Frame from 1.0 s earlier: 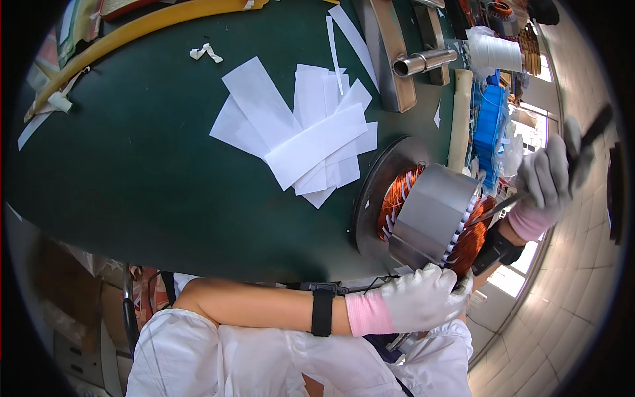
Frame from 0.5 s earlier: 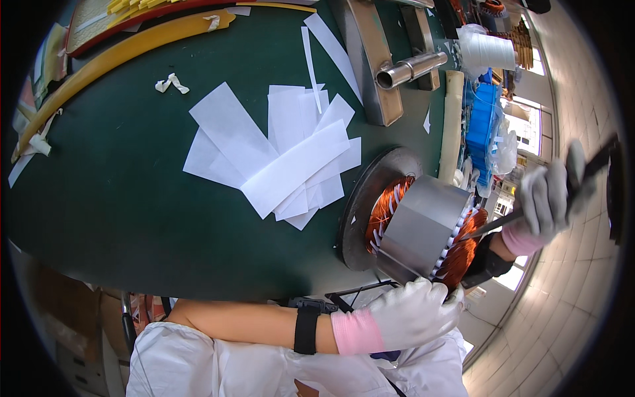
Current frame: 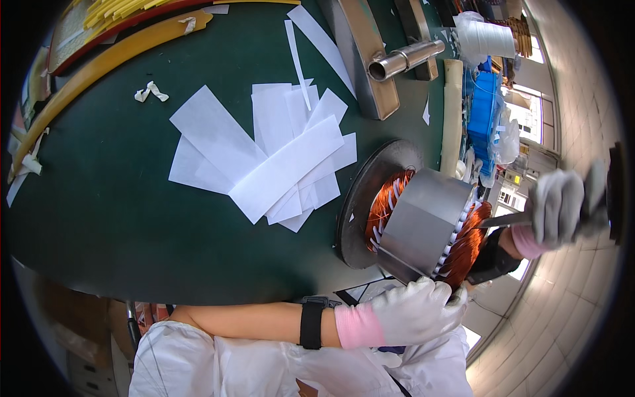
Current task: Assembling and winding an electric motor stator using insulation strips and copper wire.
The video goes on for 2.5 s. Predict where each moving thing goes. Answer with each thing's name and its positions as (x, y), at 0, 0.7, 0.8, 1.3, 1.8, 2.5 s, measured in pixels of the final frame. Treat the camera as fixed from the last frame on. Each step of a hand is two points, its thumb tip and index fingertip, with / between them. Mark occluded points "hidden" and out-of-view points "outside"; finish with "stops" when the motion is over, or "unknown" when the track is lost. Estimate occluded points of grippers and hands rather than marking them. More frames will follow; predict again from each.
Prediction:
black-handled flat metal tool: (546, 215) (539, 218) (541, 215) (565, 215) (480, 168) (495, 200)
small white insulation strip: hidden (461, 225) (462, 228) (463, 224) (459, 187) (471, 176)
left hand: (443, 308)/(454, 281) (442, 251)/(440, 244) (442, 252)/(442, 246) (437, 243)/(442, 243) (447, 196)/(443, 188) (482, 176)/(470, 160)
right hand: (581, 184)/(568, 173) (587, 256)/(577, 223) (590, 250)/(575, 221) (595, 237)/(576, 209) (483, 182)/(476, 175) (489, 202)/(481, 193)

